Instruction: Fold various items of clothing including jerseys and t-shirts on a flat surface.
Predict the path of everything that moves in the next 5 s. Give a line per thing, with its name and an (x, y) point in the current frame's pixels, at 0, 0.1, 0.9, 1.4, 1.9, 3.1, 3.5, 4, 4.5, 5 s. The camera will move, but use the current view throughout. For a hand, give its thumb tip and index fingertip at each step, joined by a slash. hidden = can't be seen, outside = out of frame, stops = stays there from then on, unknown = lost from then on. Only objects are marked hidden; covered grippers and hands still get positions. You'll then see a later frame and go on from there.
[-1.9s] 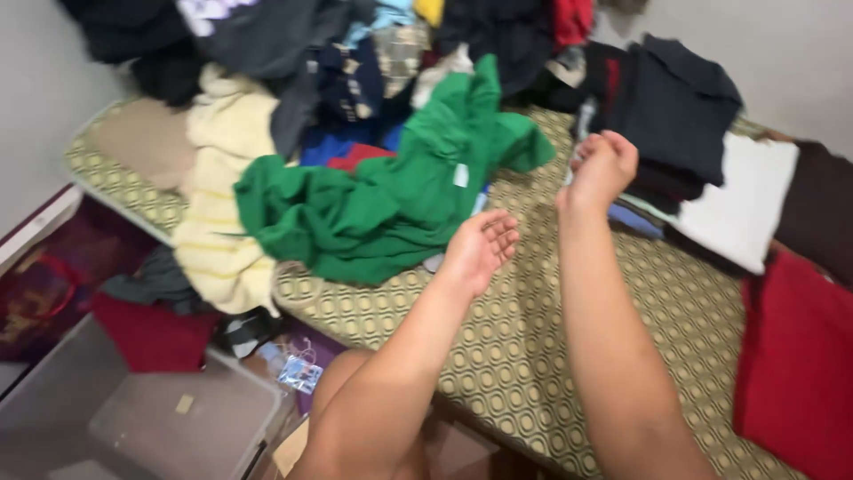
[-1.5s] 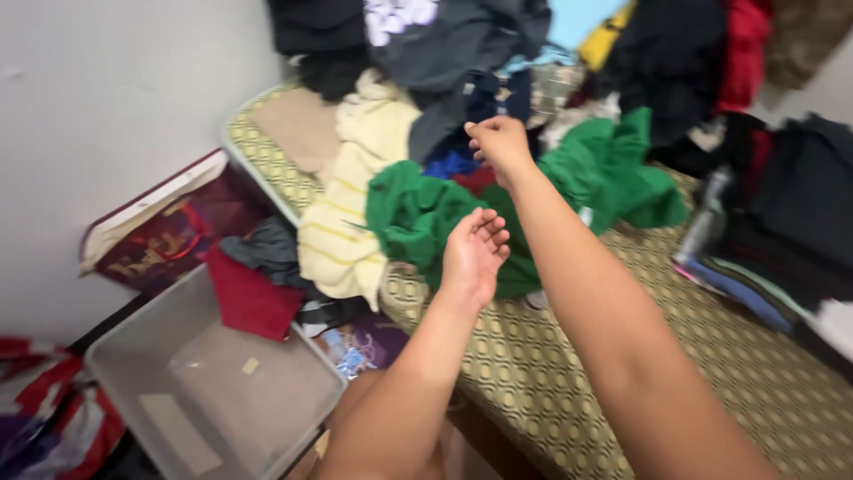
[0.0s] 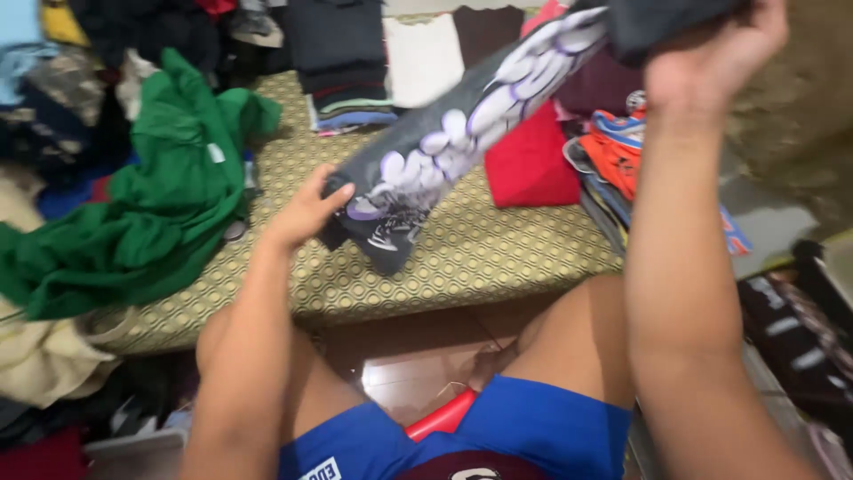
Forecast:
dark gray shirt with purple-white graffiti print: (486, 113) (486, 129) (399, 197) (484, 190) (391, 141) (372, 71) (361, 181) (378, 219) (378, 198) (382, 191)
left hand: (349, 196)/(351, 188) (296, 246)/(307, 217) (381, 247)/(381, 196) (297, 178)/(308, 154) (153, 169)/(168, 144) (152, 152)/(153, 128) (184, 256)/(195, 232) (203, 313)/(206, 308) (206, 249)/(196, 249) (240, 286)/(237, 236)

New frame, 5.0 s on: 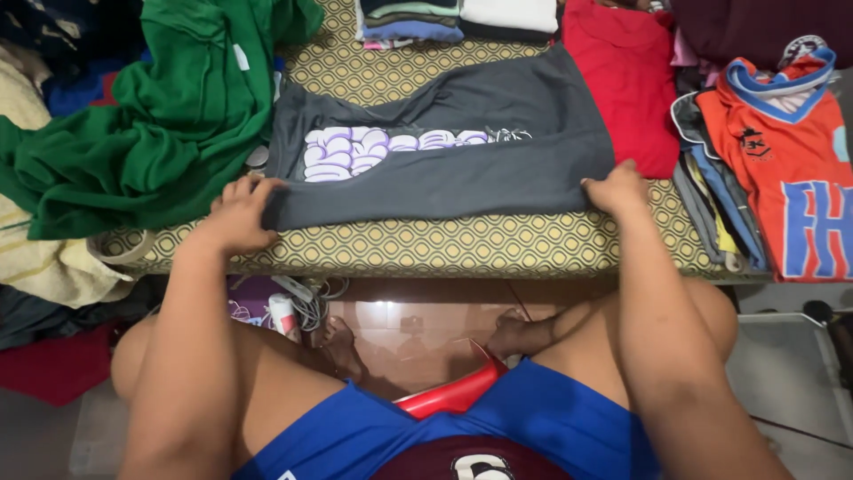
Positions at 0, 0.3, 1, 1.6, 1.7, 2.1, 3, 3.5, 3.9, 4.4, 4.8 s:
dark gray shirt with purple-white graffiti print: (440, 149) (434, 145) (424, 171) (431, 153) (428, 163) (429, 174) (426, 197) (433, 193) (437, 195) (345, 179) (361, 183)
left hand: (276, 234)/(277, 179) (258, 219)/(274, 198) (372, 219)/(358, 184) (307, 121)/(320, 85) (298, 122)/(302, 96) (274, 147)/(272, 135) (240, 214)/(240, 200) (260, 146)/(238, 149) (277, 141)/(260, 144) (209, 136)/(262, 159) (293, 167)/(273, 163)
right hand: (586, 179)/(630, 166) (594, 181)/(615, 162) (520, 199)/(532, 170) (548, 65)/(540, 38) (548, 73)/(542, 48) (594, 121)/(602, 111) (619, 220)/(618, 215) (597, 145)/(617, 146) (585, 174)/(602, 169) (397, 97)/(383, 99) (427, 164)/(443, 154)

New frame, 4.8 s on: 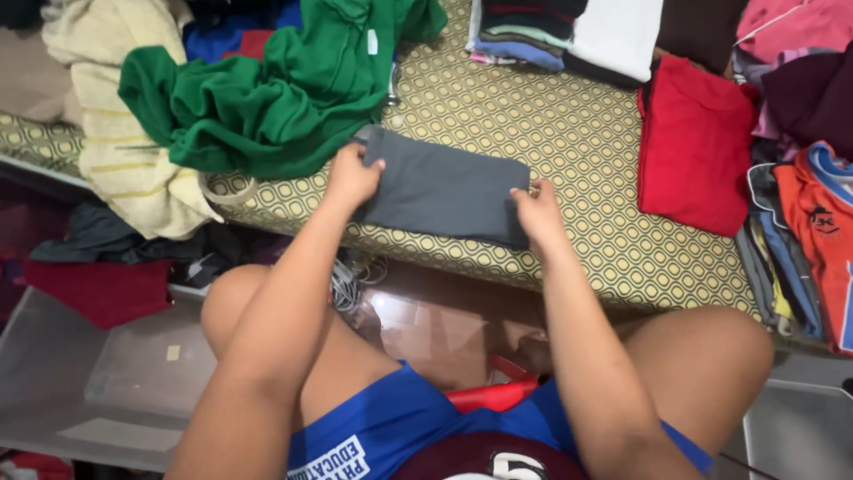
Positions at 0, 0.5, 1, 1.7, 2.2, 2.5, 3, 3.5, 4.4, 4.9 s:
dark gray shirt with purple-white graffiti print: (443, 191) (409, 180) (415, 186) (600, 115) (553, 181) (569, 204) outside outside outside outside
left hand: (384, 161)/(364, 153) (418, 184)/(411, 155) (404, 186)/(382, 151) (478, 127)/(491, 139) (519, 180)/(516, 184) (539, 197)/(543, 201) (688, 182)/(707, 184) (838, 198)/(833, 207) (372, 82)/(381, 76) (280, 78)/(299, 59)
right hand: (512, 188)/(526, 181) (425, 185)/(437, 158) (487, 197)/(505, 187) (602, 203)/(600, 174) (572, 244)/(561, 260) (571, 248)/(552, 253) (819, 330)/(852, 303) outside (647, 153)/(652, 133) (345, 2)/(345, 3)

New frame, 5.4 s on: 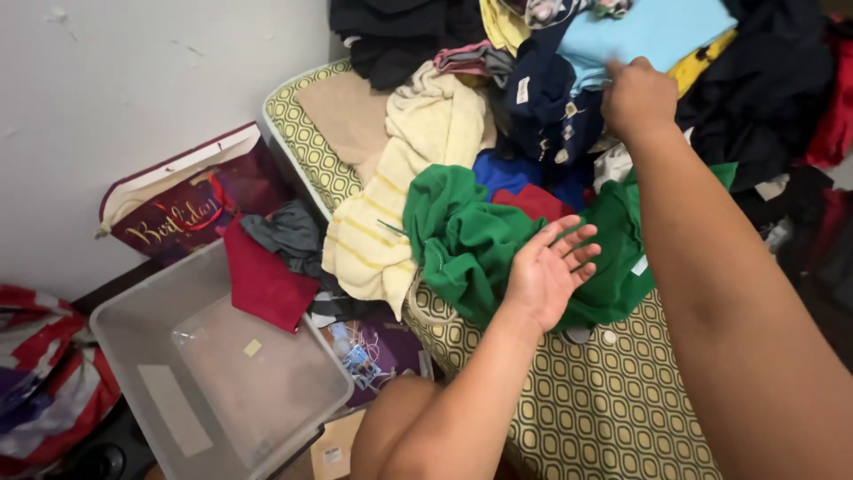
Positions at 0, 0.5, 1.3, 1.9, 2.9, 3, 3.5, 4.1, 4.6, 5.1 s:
light blue t-shirt: (646, 32) (830, 228) outside outside outside outside outside outside outside outside
left hand: (551, 227)/(575, 221) (669, 306)/(629, 246) outside outside outside outside outside outside outside (588, 465)/(599, 436)
right hand: (610, 82)/(615, 68) outside outside outside outside unknown

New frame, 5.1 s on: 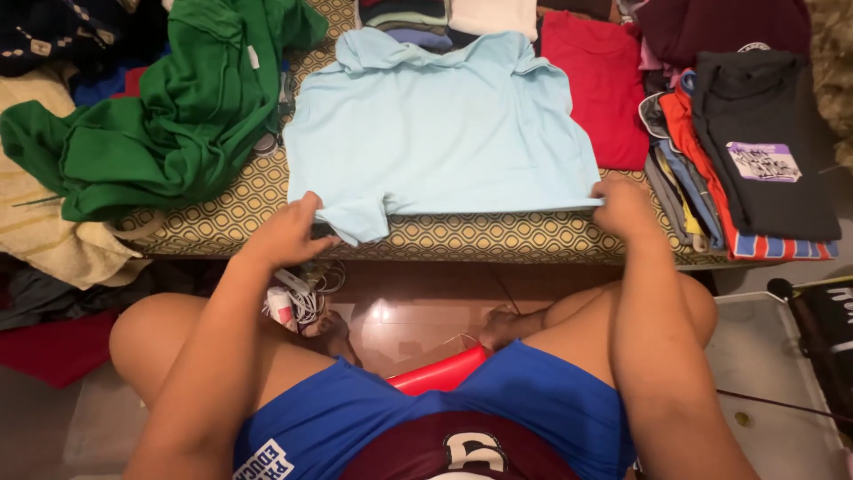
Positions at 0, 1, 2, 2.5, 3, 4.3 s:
light blue t-shirt: (440, 136) (453, 153) (447, 161) (432, 163) (452, 162) (435, 154)
left hand: (325, 234)/(316, 211) (321, 119)/(311, 115) (360, 185)/(357, 167) (352, 217)/(318, 176) (335, 166)/(338, 177) (335, 160)/(306, 132)
right hand: (601, 213)/(591, 199) (603, 157)/(604, 157) (548, 191)/(563, 169) (565, 197)/(592, 184) (387, 130)/(381, 103) (390, 178)/(405, 154)

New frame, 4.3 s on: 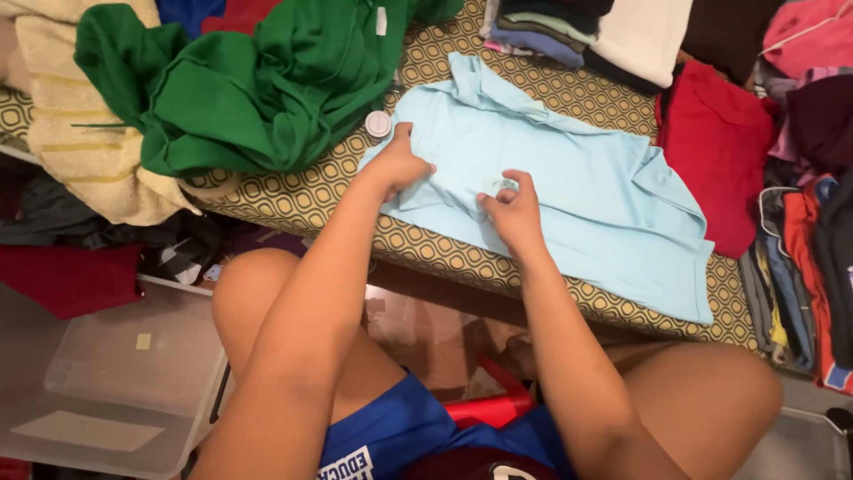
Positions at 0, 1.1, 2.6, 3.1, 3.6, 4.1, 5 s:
light blue t-shirt: (540, 187) (541, 190) (549, 207) (538, 210) (534, 202) (557, 210) (537, 199)
left hand: (431, 163)/(404, 120) (466, 191)/(464, 162) (424, 197)/(433, 190) (430, 128)/(404, 115) (426, 119)/(412, 90) (405, 234)/(404, 203) (454, 179)/(453, 140)
right hand: (482, 197)/(504, 175) (473, 210)/(484, 182) (719, 271)/(710, 257) (694, 225)/(709, 233) (717, 219)/(744, 211) (464, 255)/(461, 230) (466, 190)/(482, 156)

